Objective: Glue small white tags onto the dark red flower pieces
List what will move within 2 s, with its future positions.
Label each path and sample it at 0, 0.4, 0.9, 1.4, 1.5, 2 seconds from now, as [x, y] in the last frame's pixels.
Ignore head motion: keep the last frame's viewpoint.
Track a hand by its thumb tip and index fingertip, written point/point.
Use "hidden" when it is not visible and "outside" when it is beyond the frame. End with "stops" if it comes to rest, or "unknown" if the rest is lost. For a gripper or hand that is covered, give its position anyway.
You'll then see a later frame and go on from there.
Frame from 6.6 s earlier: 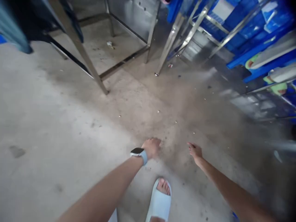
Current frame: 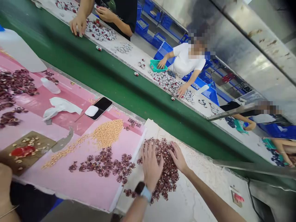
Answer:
pile of dark red flower pieces: [163, 168] [164, 173] [166, 170] [167, 168] stops
left hand: [158, 148]/[154, 140] [163, 152]/[164, 143] [161, 171]/[156, 158] [166, 167]/[164, 158] [167, 167]/[164, 158] [171, 165]/[167, 160]
right hand: [168, 151]/[169, 143] [164, 156]/[163, 147] [174, 161]/[176, 152] [173, 164]/[172, 158] [174, 164]/[172, 159] [174, 162]/[170, 160]

